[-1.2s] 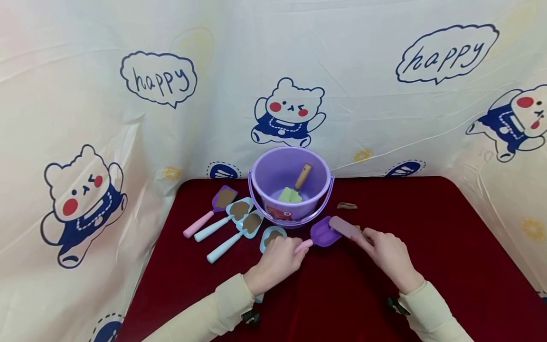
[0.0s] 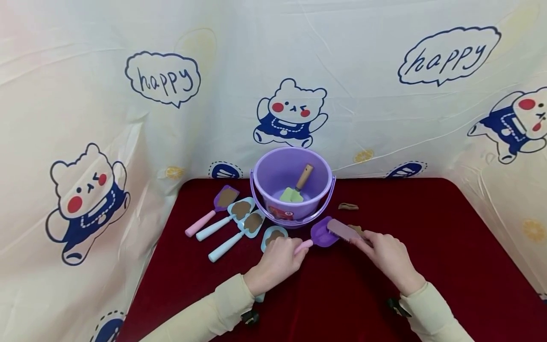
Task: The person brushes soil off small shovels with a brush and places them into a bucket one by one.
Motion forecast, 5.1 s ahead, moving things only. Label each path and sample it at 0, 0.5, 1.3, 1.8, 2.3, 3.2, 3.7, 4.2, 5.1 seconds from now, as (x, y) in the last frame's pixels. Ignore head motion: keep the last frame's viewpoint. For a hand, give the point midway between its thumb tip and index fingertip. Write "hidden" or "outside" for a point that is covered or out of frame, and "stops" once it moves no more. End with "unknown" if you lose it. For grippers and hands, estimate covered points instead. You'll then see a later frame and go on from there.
pink scrub brush: (350, 235) (346, 235) (341, 235) (353, 226) (360, 227) (346, 247) (346, 245) (345, 246) (357, 237)
right hand: (348, 244) (345, 245) (340, 244) (354, 238) (359, 242) (344, 257) (344, 256) (344, 258) (352, 250)

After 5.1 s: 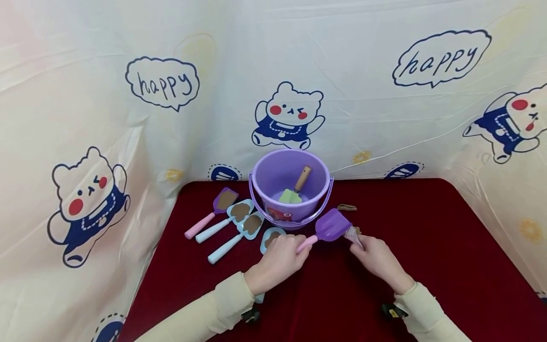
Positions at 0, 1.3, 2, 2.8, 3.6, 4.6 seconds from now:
purple shovel with pink handle: (324, 232) (327, 231) (327, 230) (313, 202) (275, 191) (272, 192)
left hand: (297, 250) (300, 248) (300, 250) (287, 218) (273, 190) (260, 203)

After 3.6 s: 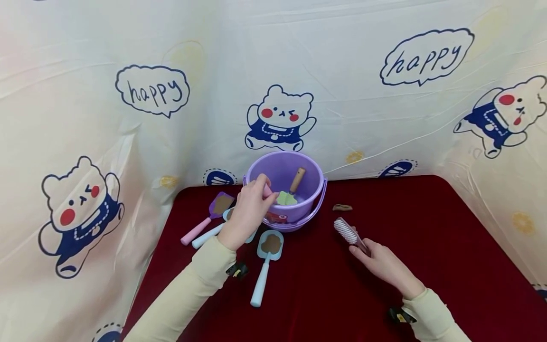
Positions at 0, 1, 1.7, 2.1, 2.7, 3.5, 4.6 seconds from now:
pink scrub brush: (351, 236) (345, 238) (344, 241) (343, 242) (342, 243) (337, 242) (336, 241)
light blue shovel: (267, 262) (267, 262) (268, 260) (268, 261) (268, 258) (289, 249) (310, 245)
left hand: (266, 192) (253, 205) (260, 272) (254, 274) (253, 262) (270, 261) (292, 259)
right hand: (349, 253) (347, 249) (346, 251) (346, 252) (346, 253) (340, 253) (337, 252)

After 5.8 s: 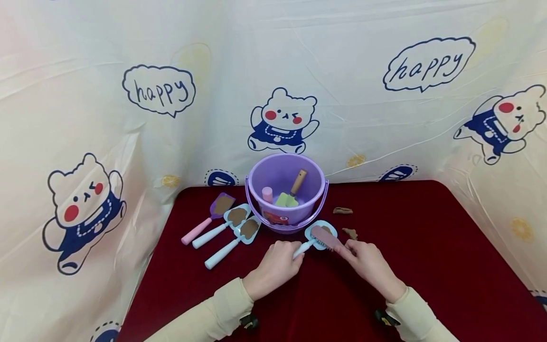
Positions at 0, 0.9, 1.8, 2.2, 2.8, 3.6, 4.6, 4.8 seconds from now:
pink scrub brush: (333, 243) (334, 239) (330, 243) (337, 239) (336, 237) (341, 232) (329, 242) (341, 236)
right hand: (334, 254) (334, 252) (331, 255) (335, 250) (334, 249) (336, 243) (331, 254) (340, 247)

